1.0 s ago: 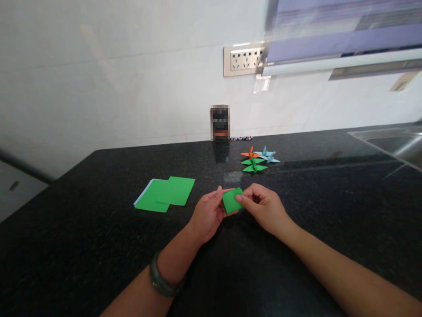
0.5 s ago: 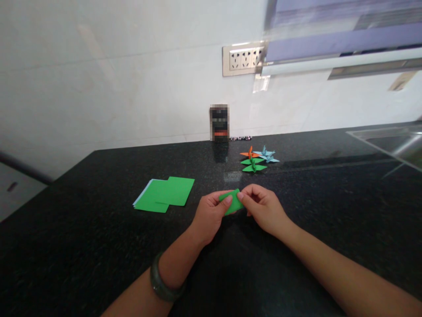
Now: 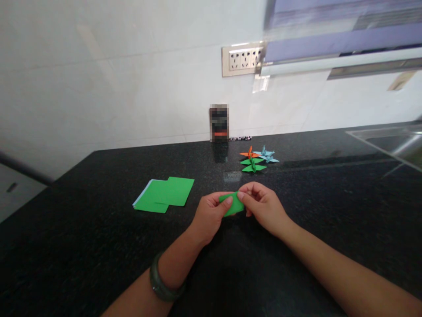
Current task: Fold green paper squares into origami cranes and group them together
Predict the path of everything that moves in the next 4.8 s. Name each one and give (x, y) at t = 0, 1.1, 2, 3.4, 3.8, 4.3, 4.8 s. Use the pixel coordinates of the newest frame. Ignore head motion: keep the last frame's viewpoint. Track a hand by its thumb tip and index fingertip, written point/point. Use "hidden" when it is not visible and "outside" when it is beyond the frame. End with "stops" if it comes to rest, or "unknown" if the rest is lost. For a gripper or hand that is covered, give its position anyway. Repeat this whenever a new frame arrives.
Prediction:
left hand: (235, 199)/(240, 194) (229, 196)/(229, 201) (233, 201)/(233, 209) (229, 196)/(232, 200) stops
right hand: (238, 194)/(240, 196) (237, 200)/(240, 212) (233, 201)/(237, 208) (234, 202)/(237, 204) (238, 196)/(238, 199) (239, 195)/(238, 198) (242, 190)/(238, 197)

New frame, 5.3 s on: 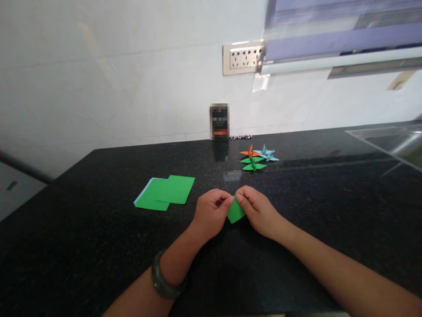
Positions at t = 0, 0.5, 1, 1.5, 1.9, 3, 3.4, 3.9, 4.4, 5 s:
folded green origami paper: (235, 210) (224, 197) (231, 202) (235, 205) (238, 210) (230, 214) (232, 212) (229, 213) stops
left hand: (233, 198)/(233, 204) (216, 186)/(217, 191) (229, 192)/(229, 196) (230, 191)/(234, 197) (236, 199)/(235, 198) (233, 203)/(239, 205) (232, 200)/(235, 209) (229, 199)/(234, 206) (228, 201)/(235, 206) (234, 201)/(236, 210)
right hand: (238, 196)/(238, 204) (237, 199)/(238, 207) (235, 200)/(242, 211) (238, 194)/(242, 206) (238, 194)/(242, 209) (245, 204)/(232, 206) (244, 201)/(231, 196) (247, 204)/(235, 207) (247, 209)/(235, 212) (247, 211)/(234, 214)

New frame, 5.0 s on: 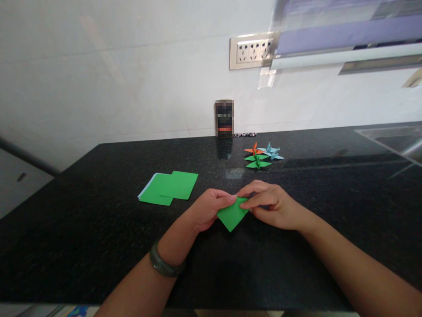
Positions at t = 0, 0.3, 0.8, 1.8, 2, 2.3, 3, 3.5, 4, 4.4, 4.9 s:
folded green origami paper: (233, 212) (235, 206) (236, 207) (235, 209) (235, 207) (237, 206) (238, 208) (242, 186) (243, 194) (240, 202) (237, 206)
left hand: (239, 197)/(240, 206) (237, 192)/(239, 201) (238, 195)/(235, 203) (241, 197)/(238, 205) (232, 184)/(236, 201) (238, 191)/(235, 202) (241, 199)/(238, 206) (231, 182)/(230, 186) (243, 195)/(242, 200) (239, 194)/(242, 198) (238, 194)/(240, 199)
right hand: (252, 208)/(239, 210) (244, 192)/(243, 194) (240, 198)/(249, 203) (239, 202)/(246, 207) (240, 200)/(248, 205) (240, 199)/(248, 203) (247, 189)/(250, 193) (250, 191)/(246, 193) (247, 187)/(245, 181) (247, 193)/(240, 190) (249, 204)/(236, 202)

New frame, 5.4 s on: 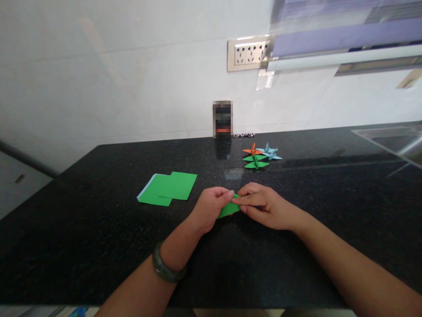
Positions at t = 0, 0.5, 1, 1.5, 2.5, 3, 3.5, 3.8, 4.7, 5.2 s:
folded green origami paper: (230, 207) (232, 206) (232, 208) (236, 208) (233, 202) (232, 201) (228, 196) (232, 200) (232, 200) (235, 197)
left hand: (236, 192)/(236, 199) (238, 194)/(238, 200) (236, 189)/(235, 205) (237, 195)/(236, 203) (229, 188)/(228, 196) (228, 187)/(225, 197) (226, 186)/(226, 195) (231, 189)/(232, 198) (230, 190)/(231, 196) (230, 186)/(231, 193)
right hand: (243, 208)/(231, 206) (238, 202)/(242, 206) (238, 205)/(243, 208) (238, 201)/(240, 207) (240, 192)/(240, 200) (237, 193)/(246, 208) (239, 191)/(242, 199) (234, 202)/(237, 204) (231, 207)/(237, 206) (237, 203)/(238, 201)

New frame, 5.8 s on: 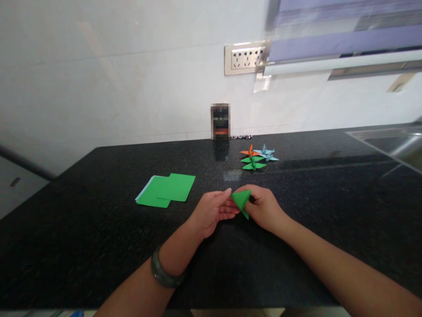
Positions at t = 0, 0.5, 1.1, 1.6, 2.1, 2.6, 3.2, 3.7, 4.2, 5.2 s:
folded green origami paper: (241, 201) (242, 205) (239, 198) (240, 196) (239, 195) (234, 192) (234, 195) (236, 196) (234, 200) (233, 189)
left hand: (234, 189)/(237, 201) (240, 197)/(241, 209) (235, 191)/(235, 201) (241, 201)/(240, 203) (241, 199)/(239, 200) (234, 192)/(238, 197) (237, 195)/(237, 198) (239, 196)/(239, 197) (230, 189)/(229, 201) (234, 194)/(231, 206)
right hand: (242, 200)/(234, 200) (241, 203)/(235, 200) (244, 182)/(235, 191) (238, 196)/(237, 189) (240, 192)/(241, 196) (243, 185)/(243, 194) (243, 187)/(243, 197) (240, 190)/(237, 195) (240, 193)/(236, 198) (236, 192)/(243, 201)

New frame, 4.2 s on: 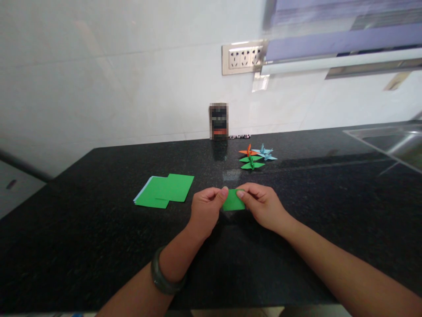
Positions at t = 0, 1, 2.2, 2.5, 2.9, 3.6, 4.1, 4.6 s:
folded green origami paper: (233, 200) (231, 188) (231, 196) (228, 193) (230, 194) (230, 198) stops
left hand: (229, 189)/(228, 200) (233, 194)/(230, 205) (233, 191)/(234, 195) (231, 190)/(231, 190) (230, 190)/(231, 193) stops
right hand: (239, 192)/(235, 198) (235, 192)/(242, 200) (237, 194)/(242, 198) (235, 195)/(241, 194) (238, 193)/(238, 193) (236, 202)/(224, 197) (235, 203)/(228, 205) (232, 200)/(242, 207)

